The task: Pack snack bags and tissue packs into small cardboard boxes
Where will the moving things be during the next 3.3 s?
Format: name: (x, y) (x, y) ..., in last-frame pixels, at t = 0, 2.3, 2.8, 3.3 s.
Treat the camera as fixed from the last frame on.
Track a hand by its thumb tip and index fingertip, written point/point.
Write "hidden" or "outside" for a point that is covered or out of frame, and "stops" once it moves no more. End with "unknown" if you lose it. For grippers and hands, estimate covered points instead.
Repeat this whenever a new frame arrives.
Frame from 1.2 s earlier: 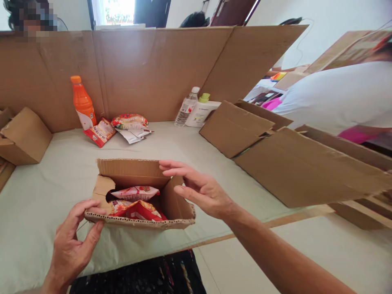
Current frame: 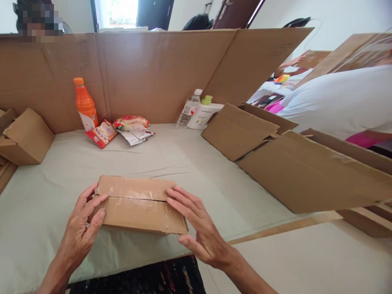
small cardboard box with tape strip: (140, 206) hidden (24, 174) (24, 174)
small cardboard box with torn flaps: (315, 171) (315, 171) (323, 164) (203, 188)
right hand: (178, 238)/(166, 201) (92, 223)/(88, 213) (316, 134)/(310, 144) (225, 191)/(211, 189)

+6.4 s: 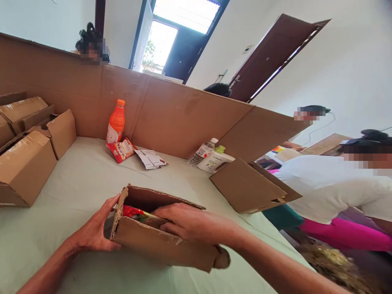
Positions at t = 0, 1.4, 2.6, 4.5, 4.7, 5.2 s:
small cardboard box with torn flaps: (165, 230) (175, 220) (184, 220) (77, 139) (76, 135) (80, 134)
red and yellow snack bag: (138, 215) (158, 216) (158, 216) hidden hidden hidden
left hand: (124, 247)/(123, 193) (123, 222)/(130, 205) (140, 213)/(134, 201) (80, 151)/(79, 143) (80, 147)/(78, 138) unknown
right hand: (165, 224)/(156, 228) (224, 227)/(205, 220) (217, 241)/(215, 223) (84, 174)/(84, 156) (82, 176)/(82, 159) (143, 180)/(140, 177)

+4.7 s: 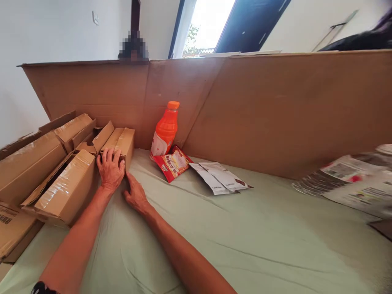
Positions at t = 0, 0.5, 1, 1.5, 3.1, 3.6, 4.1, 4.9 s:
red snack bag: (172, 163) (172, 163) (172, 163) (172, 163) (173, 163) (188, 141) hidden hidden
right hand: (126, 193)/(124, 173) (216, 215)/(209, 208) unknown

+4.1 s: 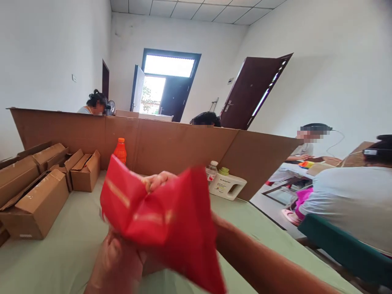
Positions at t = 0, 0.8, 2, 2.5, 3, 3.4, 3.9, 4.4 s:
small brown cardboard box: (153, 265) (153, 265) (151, 243) (155, 239) (155, 238) (155, 236) (155, 242) (156, 247)
red snack bag: (162, 220) (190, 157) (148, 258) (151, 256) (152, 242) (157, 240) (157, 248) (157, 248)
white and brown Super Meal pouch: (163, 184) (163, 184) (163, 184) (159, 184) (169, 176) (190, 170) (148, 223) (146, 238)
left hand: (111, 236)/(129, 210) (139, 249)/(129, 211) (122, 277)/(137, 272) (122, 253)/(136, 259) (130, 260)/(142, 244) (145, 263)/(151, 241) unknown
right hand: (156, 194)/(151, 196) (184, 191)/(182, 176) (163, 250)/(155, 253) (158, 189)/(160, 184) (175, 181)/(173, 180) (214, 191)/(213, 189) (180, 230)/(164, 235) (166, 238)/(152, 244)

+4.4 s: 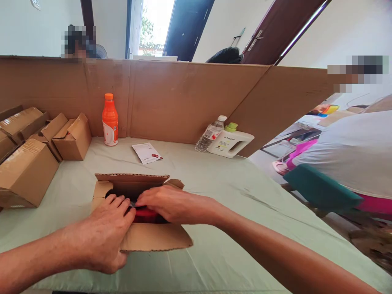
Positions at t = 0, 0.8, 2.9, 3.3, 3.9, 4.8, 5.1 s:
small brown cardboard box: (141, 212) (139, 207) (137, 203) (137, 205) (138, 202) (132, 200) (132, 202)
white and brown Super Meal pouch: (132, 203) (133, 198) (130, 201) stops
white and brown flat pouch: (146, 153) (149, 148) (137, 189) (133, 192) (128, 196) (133, 197) (133, 197)
left hand: (121, 253)/(133, 214) (118, 219)/(134, 206) (123, 248)/(128, 218) (123, 248)/(127, 220) (105, 231)/(120, 210) (98, 215)/(102, 209) (99, 212)/(102, 203)
right hand: (152, 203)/(137, 209) (150, 156)/(152, 153) (162, 195)/(153, 197) unknown

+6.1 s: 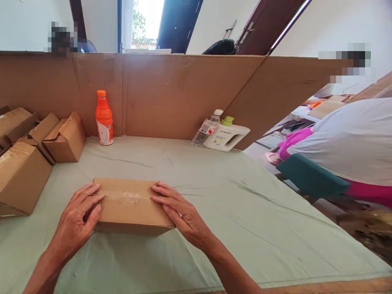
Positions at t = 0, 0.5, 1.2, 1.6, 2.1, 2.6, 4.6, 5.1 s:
small brown cardboard box: (130, 206) (129, 206) (117, 213) (57, 194) (41, 182) (42, 187) (42, 187) (43, 183)
left hand: (97, 206)/(105, 196) (100, 218)/(105, 196) (93, 240)/(92, 221) (56, 223)/(48, 208) (52, 208)/(28, 196) (60, 230)/(48, 216) (39, 226)/(29, 213) (57, 206)/(48, 189)
right hand: (164, 205)/(149, 199) (164, 215)/(153, 205) (156, 215)/(148, 198) (93, 176)/(86, 163) (75, 198)/(72, 184) (73, 243)/(69, 226) unknown

